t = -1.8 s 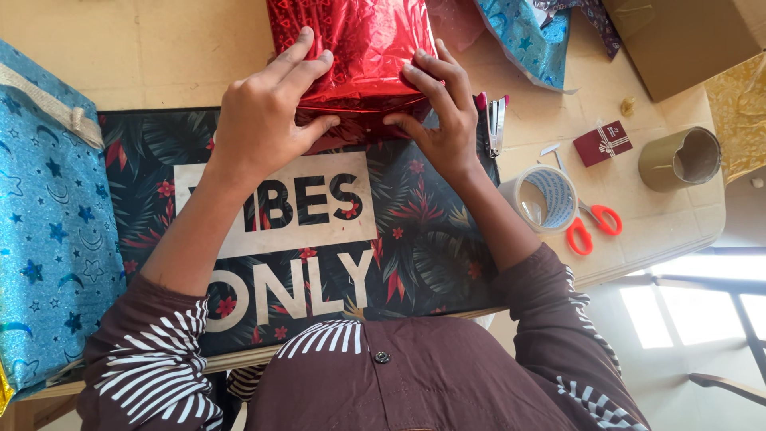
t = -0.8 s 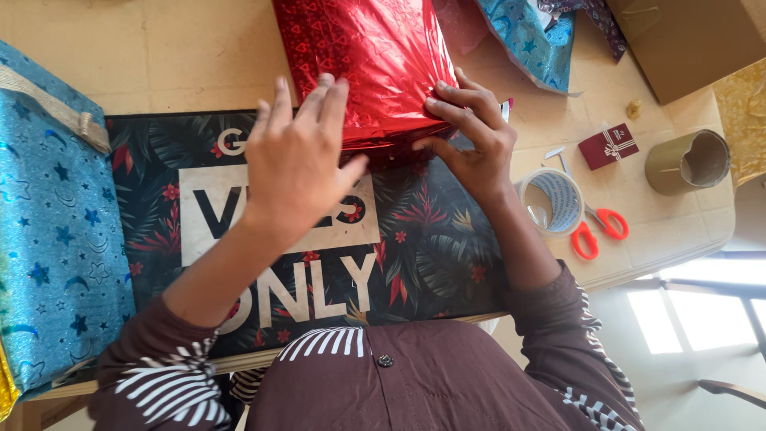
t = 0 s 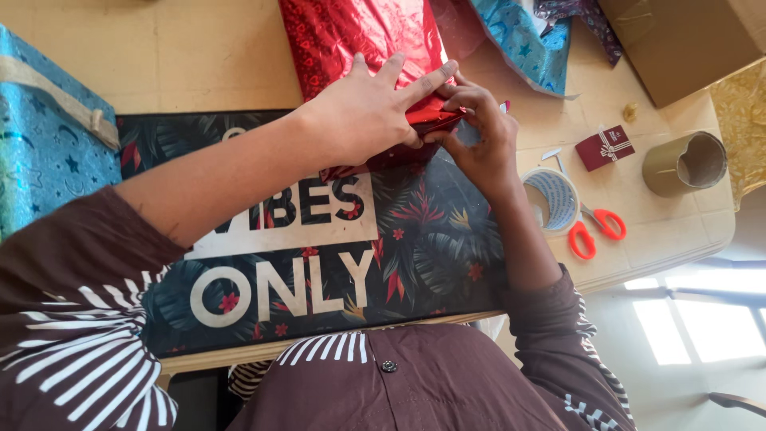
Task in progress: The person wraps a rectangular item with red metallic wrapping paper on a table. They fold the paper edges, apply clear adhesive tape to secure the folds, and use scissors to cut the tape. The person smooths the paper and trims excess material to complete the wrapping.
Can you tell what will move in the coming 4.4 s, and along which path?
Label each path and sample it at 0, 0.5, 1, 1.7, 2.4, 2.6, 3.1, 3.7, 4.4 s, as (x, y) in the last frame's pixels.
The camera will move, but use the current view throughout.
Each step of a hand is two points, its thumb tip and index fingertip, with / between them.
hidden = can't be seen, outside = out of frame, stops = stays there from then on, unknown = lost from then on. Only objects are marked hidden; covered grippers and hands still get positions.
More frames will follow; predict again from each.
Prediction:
box wrapped in red metallic paper: (365, 72) (366, 71) (371, 71) (373, 72) (371, 76) (369, 79) (371, 78) (373, 41) (372, 43)
left hand: (373, 147)/(412, 142) (361, 142)/(428, 141) (356, 144)/(429, 141) (356, 141)/(426, 136) (353, 142)/(425, 134) (353, 141)/(425, 134) (353, 141)/(428, 134) (358, 140)/(431, 139) (364, 138)/(432, 141)
right hand: (426, 132)/(448, 101) (460, 127)/(466, 86) (568, 219)/(602, 201) (536, 215)/(561, 184) (557, 210)/(554, 183) (556, 205)/(553, 188) (552, 194)/(555, 187) (543, 195)/(547, 182) (545, 191)/(575, 169)

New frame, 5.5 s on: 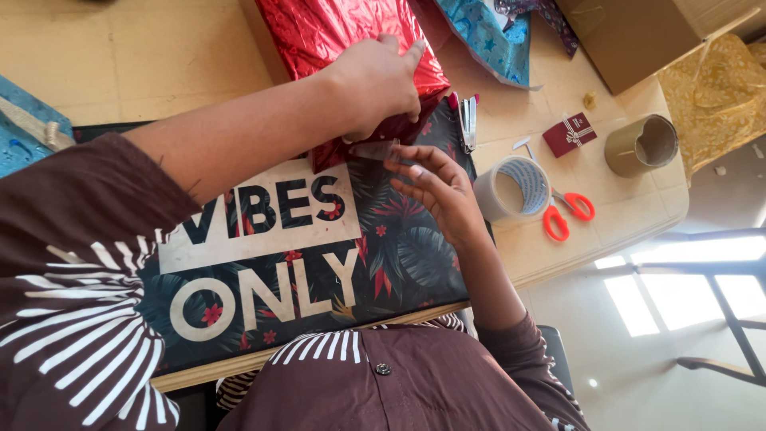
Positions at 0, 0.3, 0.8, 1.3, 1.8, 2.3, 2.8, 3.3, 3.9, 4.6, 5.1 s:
box wrapped in red metallic paper: (353, 57) (360, 62) (358, 65) (355, 64) (356, 64) (354, 68) (352, 70) (352, 74) (349, 72) (352, 80) (354, 82)
strip of clear tape: (373, 150) (417, 157) (402, 122) (393, 123) (388, 122) hidden hidden hidden (383, 135) (378, 130) (368, 118)
left hand: (344, 133)/(416, 119) (344, 132)/(419, 112) (342, 133)/(410, 115) (342, 137)/(400, 115) (341, 135)/(392, 114) (350, 136)/(396, 113) (363, 123)/(397, 115) (361, 128)/(402, 119) (361, 127)/(408, 114) (358, 127)/(407, 110) (368, 133)/(426, 37)
right hand: (412, 172)/(408, 154) (427, 160)/(442, 149) (396, 136)/(400, 135) (397, 138)/(393, 123) (394, 139)/(392, 118) (384, 136)/(387, 120) (394, 144)/(385, 120) (381, 165)/(376, 132) (384, 200)/(380, 173) (385, 176)/(383, 134) (381, 182)/(381, 161)

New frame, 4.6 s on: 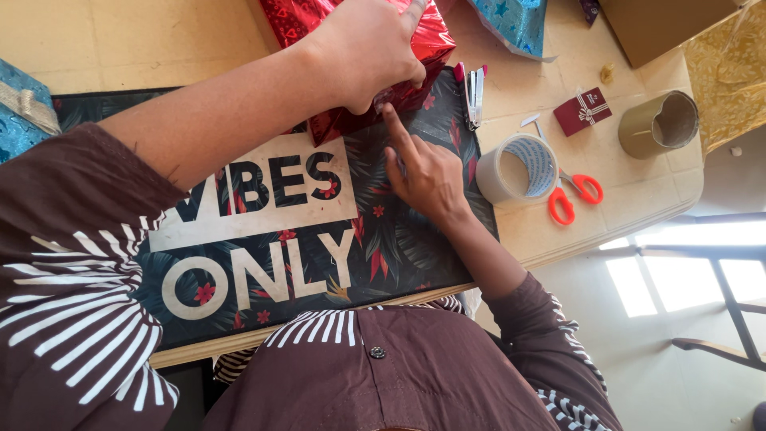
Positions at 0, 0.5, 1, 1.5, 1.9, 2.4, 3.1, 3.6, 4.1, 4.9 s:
box wrapped in red metallic paper: (357, 43) (358, 44) (356, 36) (352, 34) (351, 32) (349, 36) (347, 36) (336, 13) stops
strip of clear tape: (383, 99) (373, 87) (373, 87) (373, 87) (373, 87) (363, 65) (359, 69) hidden hidden hidden
left hand: (363, 96)/(415, 78) (373, 102)/outside (366, 72)/outside (349, 46)/outside (351, 67)/outside (352, 26)/outside (346, 50)/(347, 36) (350, 34)/(347, 24) (342, 16)/(336, 2) (334, 3)/outside
right hand: (390, 150)/(389, 105) (385, 156)/(386, 134) (386, 160)/(385, 139) (386, 164)/(385, 140) (385, 165)/(383, 141) (385, 167)/(382, 143) (387, 131)/(383, 123) (381, 73)/(380, 41) (382, 78)/(379, 43) (385, 88)/(352, 51)

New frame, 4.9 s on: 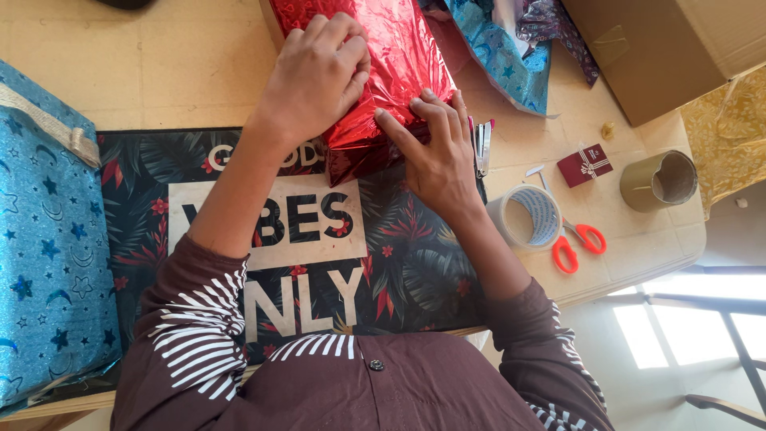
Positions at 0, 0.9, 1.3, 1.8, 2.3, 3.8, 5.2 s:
box wrapped in red metallic paper: (369, 78) (363, 81) (366, 82) (360, 84) (375, 133) (365, 167) (406, 113)
left hand: (366, 71)/(357, 63) (307, 45)/(280, 9) (298, 15)/outside (288, 28)/(279, 7) (309, 135)/(294, 100) (256, 45)/(282, 28) (217, 147)/(310, 39)
right hand: (407, 142)/(380, 111) (396, 129)/(368, 90) (396, 70)/(383, 58) (404, 55)/(403, 48) (414, 93)/(454, 116) (407, 48)/(374, 39) (624, 79)/(514, 14)

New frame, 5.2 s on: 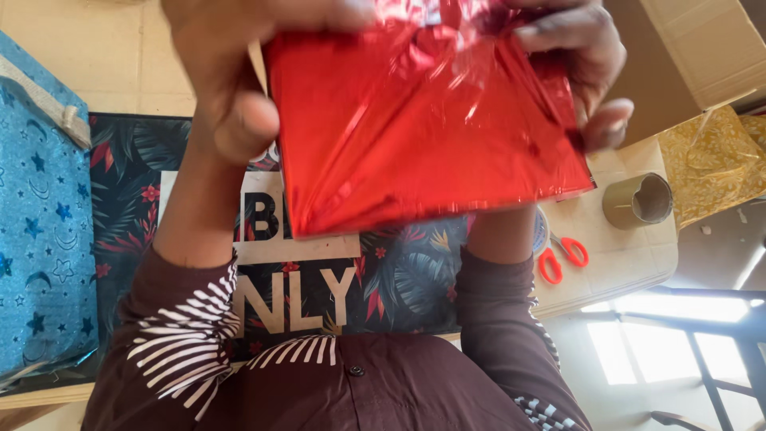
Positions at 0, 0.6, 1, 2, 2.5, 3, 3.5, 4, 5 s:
box wrapped in red metallic paper: (425, 120) (420, 134) (421, 115) (407, 107) (407, 104) (394, 99) (392, 103) (394, 121) (371, 137)
left hand: (245, 135)/(341, 39) (327, 174)/(371, 59) (345, 137)/(375, 19) (339, 102)/(296, 15) unknown
right hand: (635, 107)/(534, 36) (643, 145)/(495, 49) (610, 102)/(458, 33) (583, 102)/outside (594, 105)/outside (581, 35)/outside (465, 103)/(415, 90) (449, 121)/(397, 113) (456, 129)/(421, 112)

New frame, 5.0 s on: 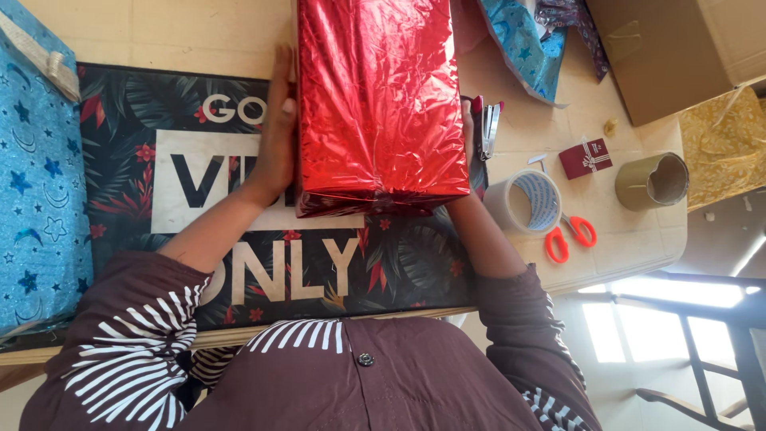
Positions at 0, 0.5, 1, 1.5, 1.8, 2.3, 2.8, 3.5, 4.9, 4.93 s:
box wrapped in red metallic paper: (381, 102) (370, 112) (371, 116) (373, 120) (374, 125) (375, 130) (423, 123) stops
orange-handled scissors: (565, 229) (565, 229) (565, 229) (565, 229) (565, 229) (565, 229) (599, 229) (594, 231) (463, 187) (461, 186)
strip of clear tape: (378, 186) (374, 183) (370, 179) (364, 175) (366, 169) (368, 170) (400, 162) (405, 175) (374, 187) (373, 186)
left hand: (289, 101)/(281, 43) (378, 212)/(372, 132) (369, 225)/(373, 133) (358, 149)/(352, 125) (362, 123)/(357, 113) (366, 106)/(355, 88) (403, 126)/(395, 115) (417, 137)/(417, 132) (380, 164)/(393, 102) (381, 163)/(392, 100)
right hand: (473, 97)/(434, 75) (442, 140)/(410, 111) (445, 137)/(411, 111) (446, 135)/(411, 111) (447, 134)/(412, 111) (447, 132)/(420, 107) (605, 224)/(627, 217) (590, 243)/(610, 247) (487, 227)/(488, 168) (486, 226)/(485, 168)

